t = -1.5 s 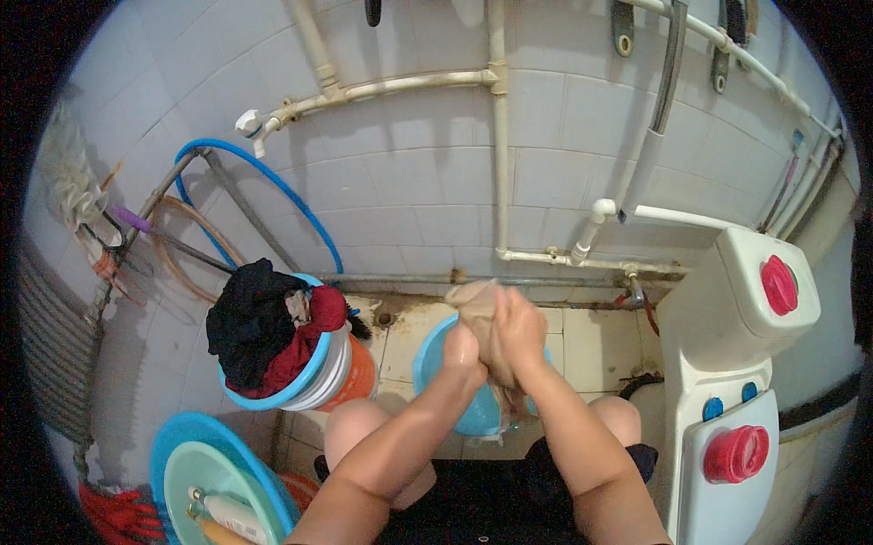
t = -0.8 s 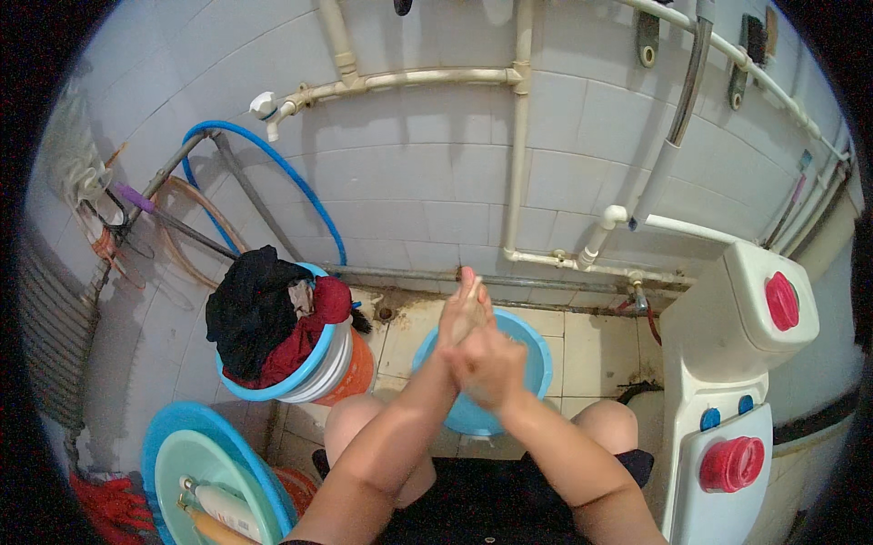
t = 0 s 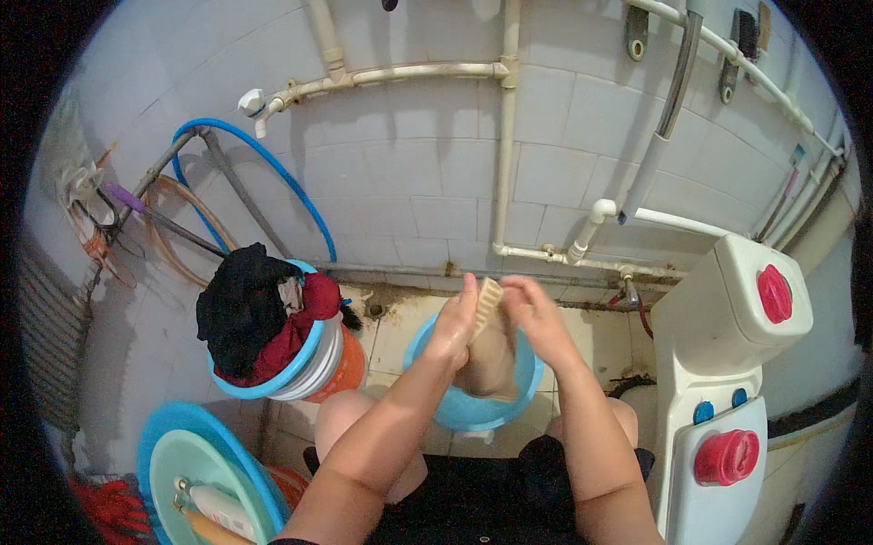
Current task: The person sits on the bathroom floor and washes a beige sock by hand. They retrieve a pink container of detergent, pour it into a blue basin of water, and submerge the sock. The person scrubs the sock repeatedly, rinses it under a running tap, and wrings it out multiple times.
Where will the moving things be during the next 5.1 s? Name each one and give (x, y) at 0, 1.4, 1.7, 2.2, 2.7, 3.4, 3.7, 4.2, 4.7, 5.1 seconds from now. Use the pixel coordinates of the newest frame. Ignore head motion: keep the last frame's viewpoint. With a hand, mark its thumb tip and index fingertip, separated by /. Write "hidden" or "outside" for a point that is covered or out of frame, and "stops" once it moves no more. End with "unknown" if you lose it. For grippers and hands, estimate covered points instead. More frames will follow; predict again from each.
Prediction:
beige padded undergarment: (490, 343) (477, 347) (499, 329) (479, 343) (461, 312) (475, 317) (453, 343) (492, 326) (485, 318) (480, 323)
left hand: (467, 274)/(497, 293) (461, 289)/(488, 297) (467, 285)/(484, 290) (464, 307)/(480, 323) (388, 270)/(436, 263) (446, 288)/(472, 283) (459, 301)/(489, 307) (460, 292)/(487, 288) (422, 296)/(449, 290) (447, 278)/(482, 287)
right hand: (511, 290)/(507, 291) (446, 323)/(469, 323) (527, 274)/(526, 280) (445, 356)/(455, 354) (516, 303)/(481, 311) (444, 365)/(446, 366) (459, 325)/(473, 336) (519, 301)/(490, 305) (534, 303)/(503, 297) (489, 332)/(493, 304)

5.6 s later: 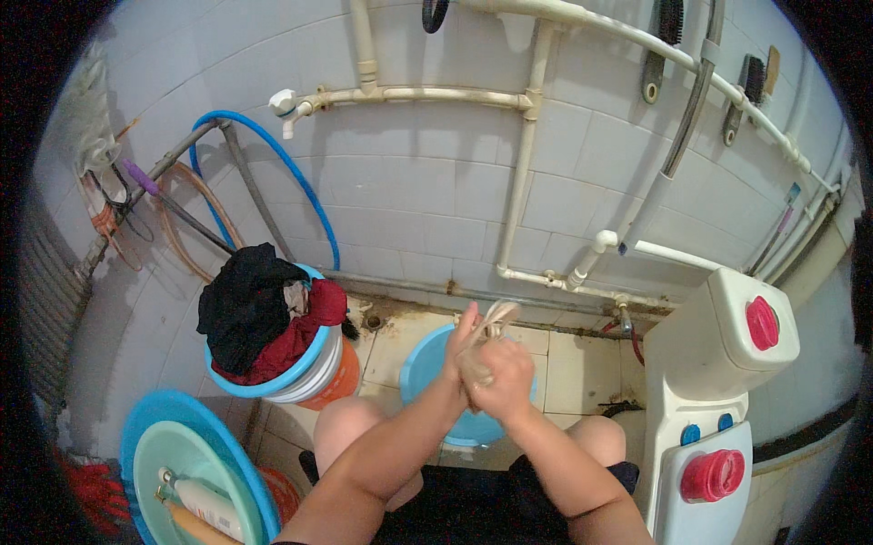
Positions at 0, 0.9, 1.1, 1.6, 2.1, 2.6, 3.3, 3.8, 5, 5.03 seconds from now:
beige padded undergarment: (482, 346) (492, 337) (477, 349) (491, 344) (482, 332) (480, 347) (488, 343) (504, 339) (492, 351) (482, 349)
left hand: (471, 312)/(491, 322) (475, 299)/(502, 309) (476, 320)/(485, 322) (464, 309)/(476, 317) (455, 290)/(481, 303) (466, 314)/(490, 320) (449, 273)/(480, 278) (457, 284)/(472, 286) (476, 301)/(498, 312) (481, 302)/(503, 315)
right hand: (463, 360)/(480, 359) (479, 369)/(485, 357) (462, 371)/(466, 366) (516, 315)/(517, 309) (491, 346)/(500, 327) (460, 356)/(478, 353) (505, 345)/(499, 328) (567, 299)/(554, 301) (443, 365)/(464, 368) (461, 345)/(478, 352)

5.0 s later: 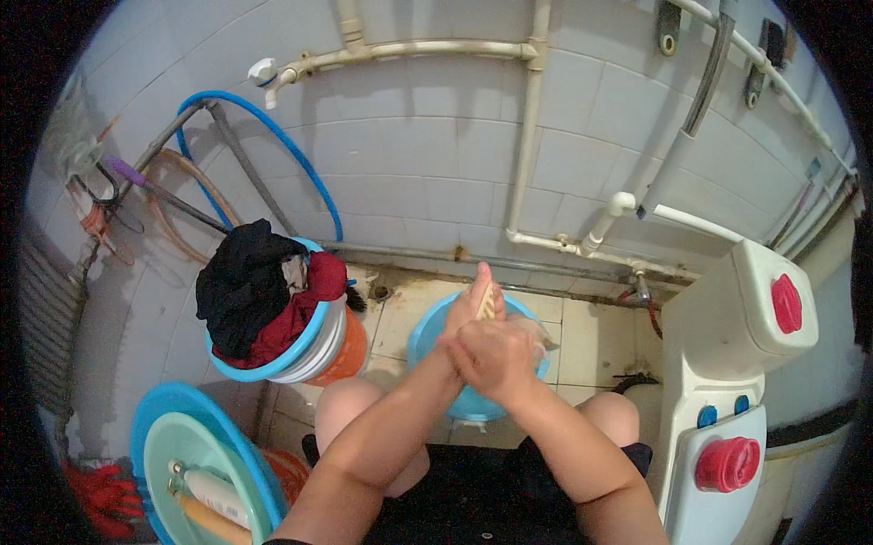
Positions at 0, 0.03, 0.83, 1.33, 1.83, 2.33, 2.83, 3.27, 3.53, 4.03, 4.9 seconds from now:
beige padded undergarment: (499, 324) (489, 322) (513, 325) (505, 319) (502, 333) (500, 352) (503, 354) (499, 350) (477, 321) (489, 312) (489, 358)
left hand: (482, 269)/(506, 281) (487, 270)/(511, 284) (498, 266)/(507, 282) (473, 256)/(487, 265) (486, 259)/(498, 267) (516, 285)/(521, 288) (520, 284)/(524, 287) (509, 275)/(513, 280) (441, 236)/(451, 239) (420, 231)/(431, 236) (468, 280)/(492, 296)
right hand: (445, 342)/(469, 344) (464, 320)/(484, 326) (539, 289)/(525, 289) (560, 274)/(542, 274) (520, 316)/(510, 307) (513, 325)/(502, 315) (518, 328)/(507, 314) (518, 329)/(507, 318) (519, 334)/(511, 334) (546, 301)/(537, 307) (476, 315)/(484, 301)

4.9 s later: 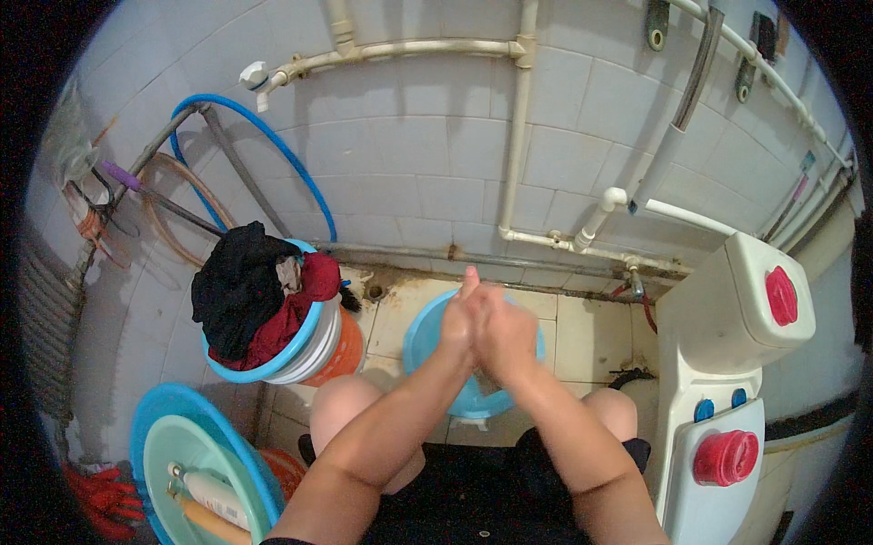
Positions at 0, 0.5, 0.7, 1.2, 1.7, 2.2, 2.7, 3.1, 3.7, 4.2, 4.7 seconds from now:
beige padded undergarment: (483, 354) (492, 327) (499, 356) (503, 332) (516, 322) (500, 325) (509, 351) (513, 346) (482, 310) (504, 346) (504, 340)
left hand: (460, 278)/(485, 294) (461, 265)/(487, 280) (476, 279)/(498, 297) (460, 259)/(488, 277) (495, 288)/(495, 297) (485, 279)/(506, 300) (496, 275)/(517, 295) (527, 291)/(540, 299) (444, 245)/(456, 255) (487, 274)/(508, 290) (526, 302)/(522, 309)
right hand: (469, 312)/(477, 298) (508, 288)/(507, 289) (476, 299)/(491, 311) (518, 273)/(507, 290) (567, 261)/(550, 260) (469, 323)/(483, 329) (500, 290)/(509, 297) (521, 273)/(530, 282) (530, 282)/(544, 288) (481, 293)/(503, 290) (519, 283)/(531, 287)

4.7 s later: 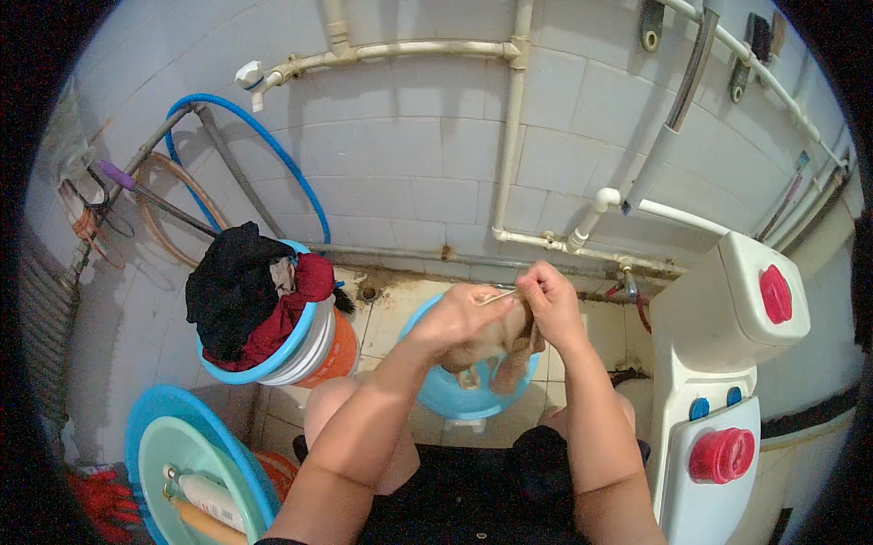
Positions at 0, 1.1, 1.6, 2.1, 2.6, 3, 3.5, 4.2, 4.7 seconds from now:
beige padded undergarment: (496, 341) (475, 315) (515, 341) (487, 345) (487, 366) (504, 337) (464, 299) (484, 303) (523, 344)
left hand: (518, 303)/(515, 309) (441, 251)/(461, 262) (478, 288)/(501, 293) (469, 272)/(488, 283) (479, 291)/(504, 305) (503, 297)/(505, 307) (391, 229)/(404, 235) (423, 242)/(450, 253) (478, 284)/(500, 297)
right hand: (512, 283)/(524, 287) (515, 284)/(517, 269) (472, 302)/(479, 293) (491, 294)/(487, 288) (478, 300)/(482, 291) (523, 276)/(524, 279) (528, 311)/(540, 310) (567, 259)/(541, 263) (448, 321)/(464, 325)

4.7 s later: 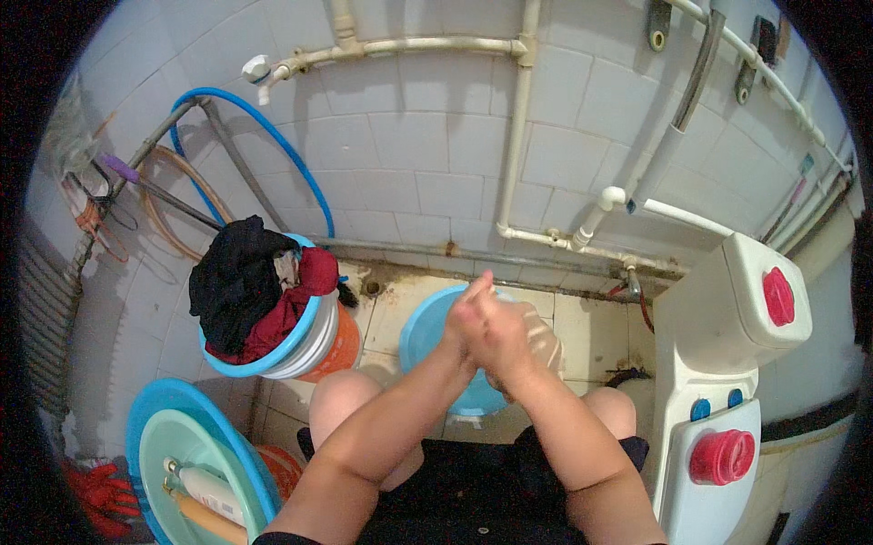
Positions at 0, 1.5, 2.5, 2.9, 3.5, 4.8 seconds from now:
beige padded undergarment: (527, 341) (494, 361) (481, 323) (490, 353) (520, 299) (502, 323)
left hand: (482, 280)/(505, 293) (482, 283)/(497, 295) (470, 256)/(483, 269) (492, 272)/(509, 287) (493, 276)/(492, 289) (477, 259)/(488, 277)
right hand: (452, 315)/(469, 320) (472, 290)/(481, 300) (525, 276)/(511, 279) (502, 275)/(512, 267) (586, 256)/(575, 258) (465, 322)/(474, 318)

